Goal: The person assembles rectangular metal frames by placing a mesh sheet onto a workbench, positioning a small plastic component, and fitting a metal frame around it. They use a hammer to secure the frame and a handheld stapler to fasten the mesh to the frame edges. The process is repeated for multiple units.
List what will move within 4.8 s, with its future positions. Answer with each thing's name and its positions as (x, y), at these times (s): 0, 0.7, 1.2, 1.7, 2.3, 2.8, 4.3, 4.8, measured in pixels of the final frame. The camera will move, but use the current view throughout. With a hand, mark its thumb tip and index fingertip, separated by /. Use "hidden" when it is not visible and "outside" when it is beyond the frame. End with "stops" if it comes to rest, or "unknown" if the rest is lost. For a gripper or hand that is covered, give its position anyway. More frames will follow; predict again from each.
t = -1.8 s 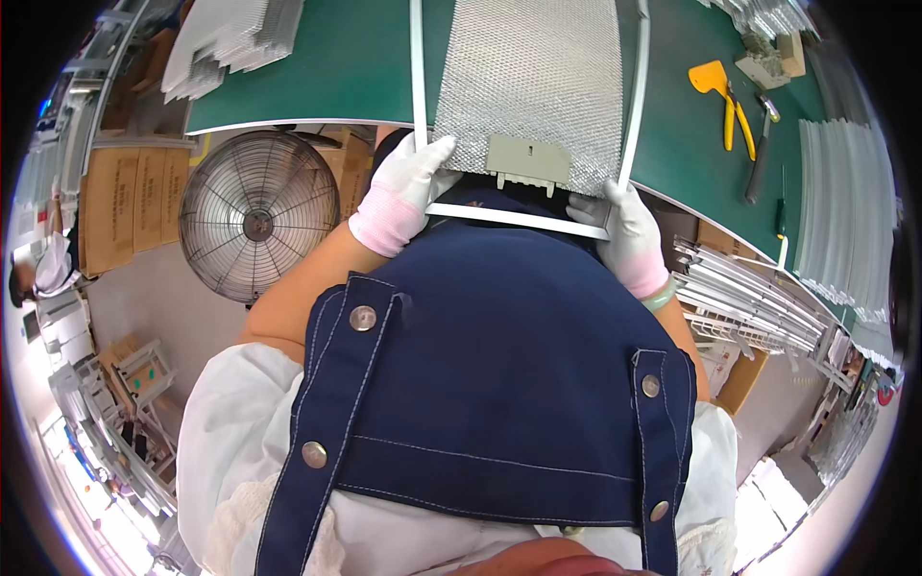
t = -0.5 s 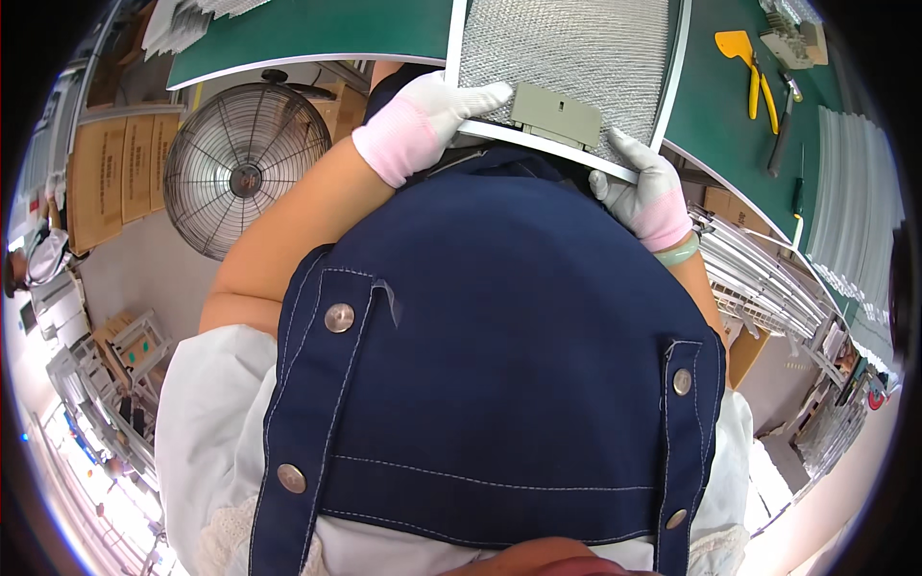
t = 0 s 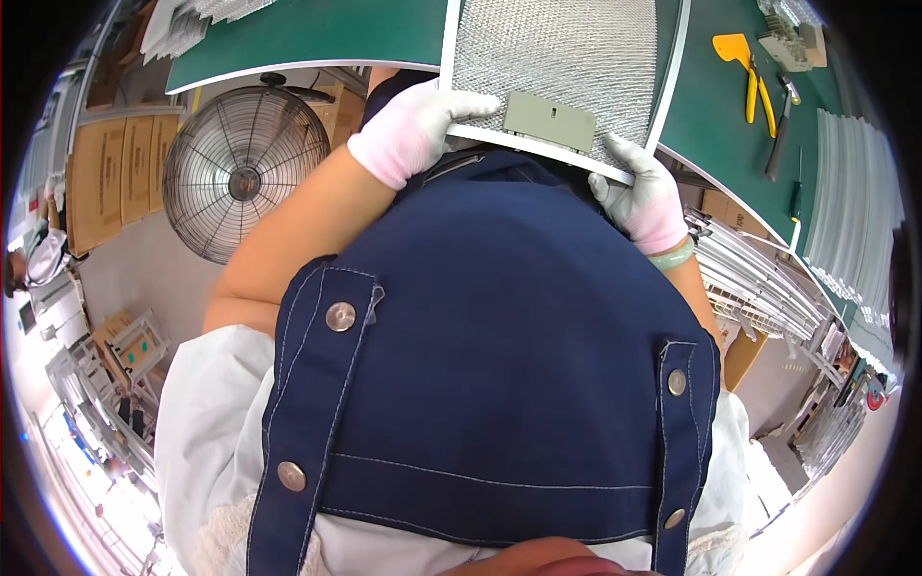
metal-framed mesh filter with plastic latch: (559, 58) (571, 64) (584, 35) (605, 22) (624, 6) outside (659, 163) (628, 153)
left hand: (491, 101)/(504, 104) (467, 91)/(483, 97) (498, 38)/(500, 35) (515, 17)/(520, 15) outside outside (768, 130)/(748, 86) (690, 51)/(653, 14)
right hand: (620, 138)/(604, 134) (643, 146)/(624, 134) (655, 150)/(645, 114) (669, 144)/(662, 114) (700, 141)/(691, 102) (702, 147)/(692, 104) (792, 178)/(790, 151) (752, 126)/(770, 154)

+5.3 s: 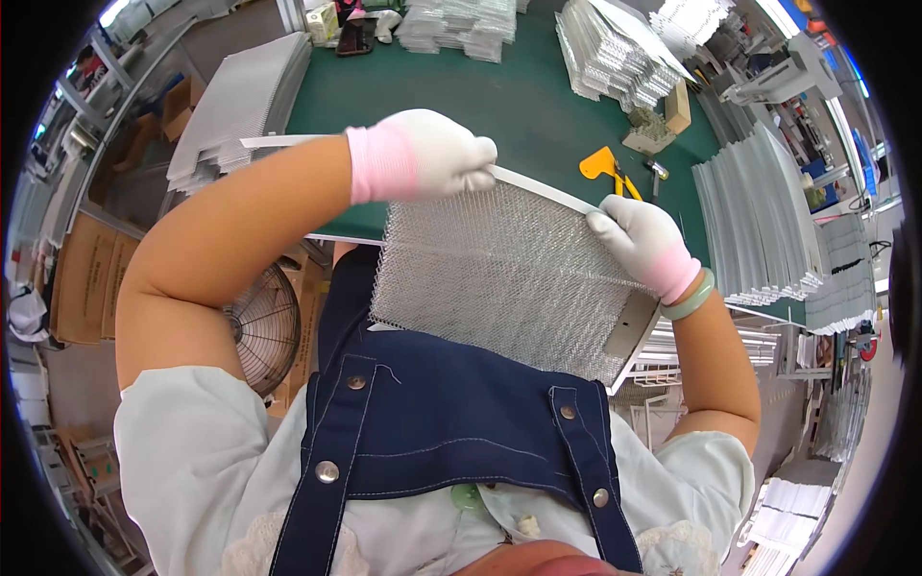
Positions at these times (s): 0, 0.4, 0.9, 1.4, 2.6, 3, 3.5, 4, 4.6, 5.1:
metal-framed mesh filter with plastic latch: (507, 271) (493, 270) (513, 265) (534, 95) (409, 267) (549, 91) (559, 122) (507, 307) (564, 123) (537, 108)
left hand: (478, 180)/(462, 168) (480, 176)/(459, 172) (431, 242)/(444, 182) (417, 49)/(402, 28) (423, 180)/(412, 174) (436, 19)/(427, 20) (442, 190)/(446, 172) (425, 225)/(439, 202) (435, 189)/(440, 165) (487, 24)/(495, 11)
right hand: (588, 219)/(608, 228) (520, 186)/(530, 183) (557, 206)/(572, 218) (618, 172)/(611, 159) (529, 236)/(540, 170) (590, 181)/(598, 153) (527, 220)/(529, 196) (531, 230)/(513, 213) (531, 220)/(532, 197) (525, 227)/(524, 209)

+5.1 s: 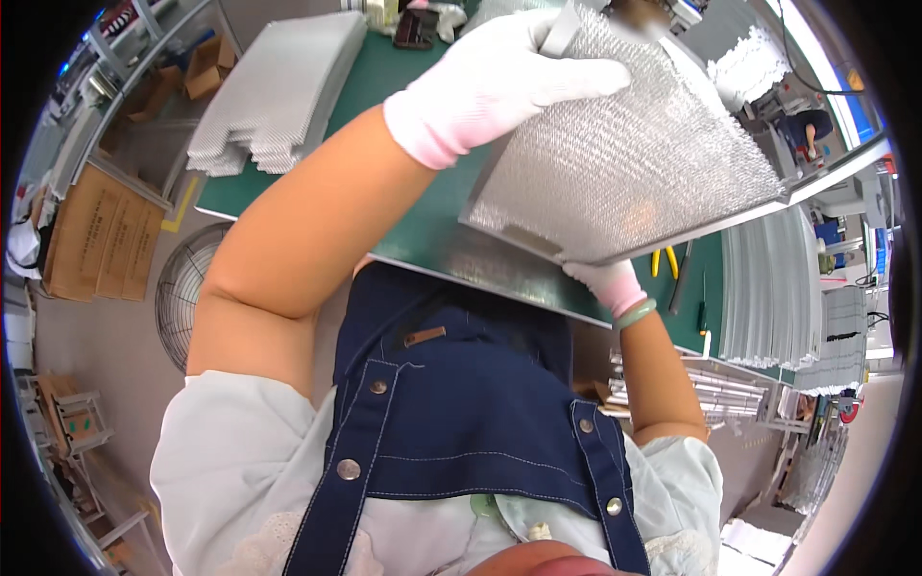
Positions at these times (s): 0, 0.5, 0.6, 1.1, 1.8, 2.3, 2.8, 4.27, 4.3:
metal-framed mesh filter with plastic latch: (612, 166) (617, 152) (621, 149) (620, 146) (620, 143) (598, 234) (594, 243) (581, 241) (582, 241)
left hand: (607, 83)/(611, 65) (584, 46)/(581, 38) (593, 47)/(592, 39) (585, 56)/(594, 37) (587, 52)/(596, 37) (599, 131)/(597, 123) (596, 123)/(580, 85) (590, 156)/(587, 106) (591, 159)/(585, 108)
right hand: (564, 270)/(565, 250) (735, 161)/(736, 142) (737, 156)/(738, 156) (727, 141)/(778, 128) (714, 137)/(715, 92) (694, 186)/(693, 155) (679, 198)/(678, 175) (673, 218)/(677, 192) (673, 219)/(676, 192)

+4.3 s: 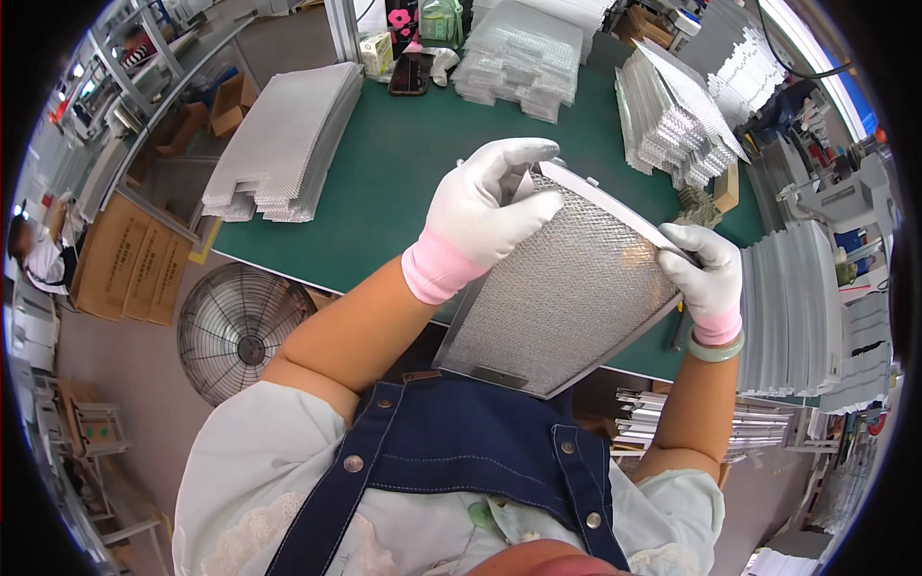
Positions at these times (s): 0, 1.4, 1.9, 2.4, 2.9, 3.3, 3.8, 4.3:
metal-framed mesh filter with plastic latch: (555, 288) (538, 299) (530, 294) (522, 300) (563, 299) (554, 207) (557, 197) (551, 198)
small hammer with black handle: (692, 291) (692, 291) (692, 291) (692, 291) (692, 291) (692, 291) (697, 288) (791, 313)
left hand: (554, 203)/(548, 150) (537, 210)/(532, 166) (537, 202)/(529, 161) (525, 209)/(516, 169) (575, 258)/(574, 183) (621, 308)/(622, 250) (626, 307)/(613, 266) (614, 306)/(607, 263)
right hand: (659, 257)/(662, 227) (568, 204)/(582, 186) (565, 200)/(578, 180) (552, 213)/(565, 191) (633, 210)/(637, 192) (589, 306)/(597, 282) (686, 288)/(694, 295) (732, 329)/(733, 289)

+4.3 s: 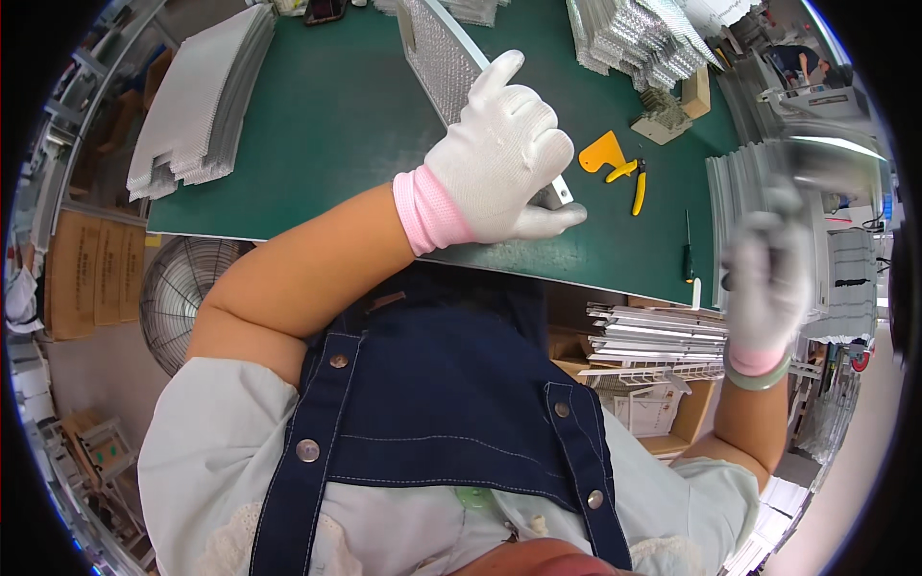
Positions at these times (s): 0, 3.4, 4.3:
metal-framed mesh filter with plastic latch: (468, 94) (507, 101) (538, 195)
small hammer with black handle: (789, 230) (631, 248) (631, 248)
grey and orange power fastening tool: (833, 108) hidden (782, 169)
left hand: (563, 213)/(547, 162) (621, 204)/(630, 172) (528, 100)/(513, 40)

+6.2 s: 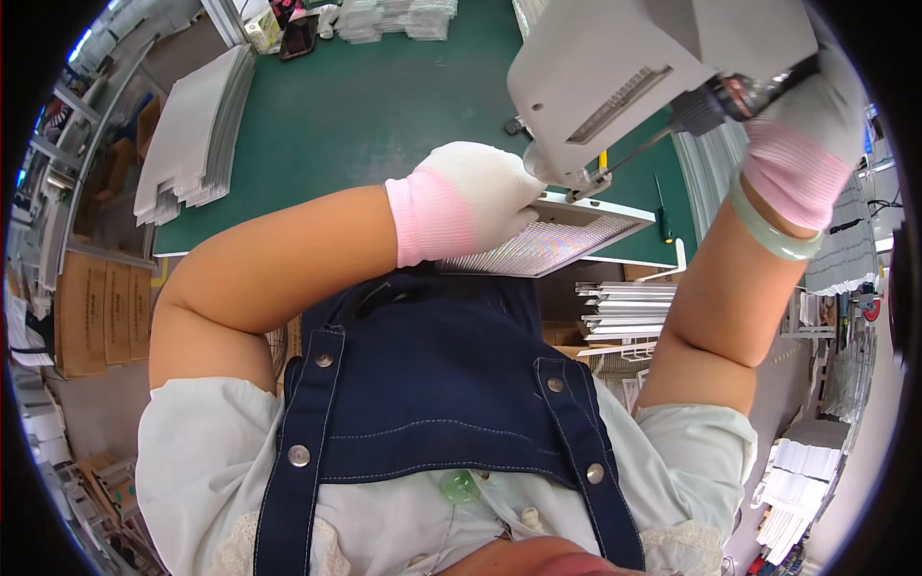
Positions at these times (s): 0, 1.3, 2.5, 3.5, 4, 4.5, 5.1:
metal-framed mesh filter with plastic latch: (547, 238) (499, 215) (322, 104) (376, 146) (381, 136) stops
small hammer with black handle: (530, 144) (530, 144) (482, 21) (498, 104) (453, 74) (492, 159) (507, 162)
grey and orange power fastening tool: (648, 79) hidden (770, 12) (770, 12) (770, 12) hidden hidden
left hand: (519, 214)/(516, 191) (431, 198)/(421, 177) (267, 176)/(262, 163) (407, 254)/(422, 218) (420, 229)/(435, 198) (426, 206)/(439, 178) (392, 187)/(397, 156)

